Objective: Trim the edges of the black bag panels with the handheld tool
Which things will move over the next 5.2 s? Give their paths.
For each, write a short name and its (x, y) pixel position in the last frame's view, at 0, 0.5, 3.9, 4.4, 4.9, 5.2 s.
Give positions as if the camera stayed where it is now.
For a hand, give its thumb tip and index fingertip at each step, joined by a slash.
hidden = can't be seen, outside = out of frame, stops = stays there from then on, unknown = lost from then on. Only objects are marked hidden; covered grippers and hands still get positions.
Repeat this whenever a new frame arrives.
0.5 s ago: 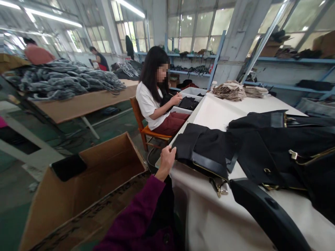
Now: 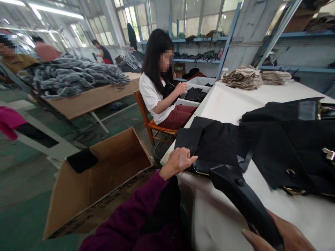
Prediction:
black handheld trimming tool: hidden (222, 189) hidden (276, 166) (270, 165) (263, 162)
black bag panel with gold zipper: (216, 148) (214, 149) (207, 106) stops
black bag panel with leather trim and gold zipper: hidden hidden (225, 137) (217, 136) (217, 136) (221, 135)
left hand: (196, 156)/(187, 161) (189, 155)/(183, 163) (225, 158)/(232, 159) (222, 158)/(228, 161) (222, 157)/(226, 160) (211, 136)/(206, 134)

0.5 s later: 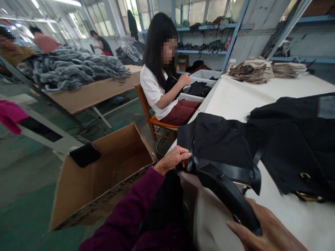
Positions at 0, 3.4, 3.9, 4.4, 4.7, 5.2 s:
black handheld trimming tool: (230, 195) hidden (292, 170) (285, 169) (279, 166) (245, 161)
black bag panel with gold zipper: (220, 148) (213, 101) stops
black bag panel with leather trim and gold zipper: hidden (232, 135) (223, 134) (223, 134) (228, 134) (236, 135)
left hand: (194, 155)/(186, 163) (232, 158)/(239, 160) (228, 158)/(234, 161) (228, 157)/(233, 160) (217, 134)/(211, 132) (217, 135)/(214, 137)

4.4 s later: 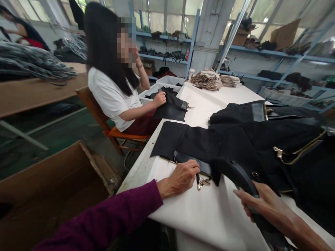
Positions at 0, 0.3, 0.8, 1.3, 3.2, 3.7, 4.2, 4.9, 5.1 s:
black handheld trimming tool: (242, 180) (237, 182) (208, 185) (207, 164) hidden hidden hidden outside outside
black bag panel with leather trim and gold zipper: (187, 146) (191, 146) (198, 148) (191, 145) (211, 155) (201, 172) (192, 233) (195, 234) (202, 217)
left hand: (194, 173)/(199, 176) (181, 148)/(176, 145) (181, 150)/(179, 153) (186, 157)/(185, 159) (178, 153)/(184, 155) (193, 150)/(195, 156) (202, 203)/(219, 182) (201, 218)/(210, 176) (195, 208)/(208, 184)
right hand: (233, 190)/(245, 203) (233, 199)/(248, 216) (205, 205)/(215, 208) (203, 180)/(213, 189) unknown

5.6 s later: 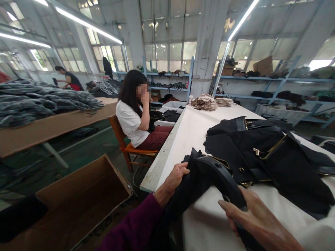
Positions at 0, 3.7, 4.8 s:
black handheld trimming tool: (224, 180) (244, 198) (265, 179)
black bag panel with leather trim and gold zipper: (189, 187) (162, 186) (172, 147)
left hand: (191, 173)/(198, 166) (200, 179)/(198, 175) (178, 125)/(181, 125)
right hand: (218, 197)/(227, 208) (244, 212)/(248, 219) (265, 197)/(283, 227)

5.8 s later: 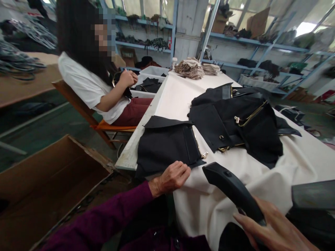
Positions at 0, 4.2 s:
black bag panel with leather trim and gold zipper: (167, 146) (191, 106)
black bag panel with gold D-ring: (212, 125) (227, 73)
left hand: (187, 173)/(191, 172) (216, 46)/(218, 52)

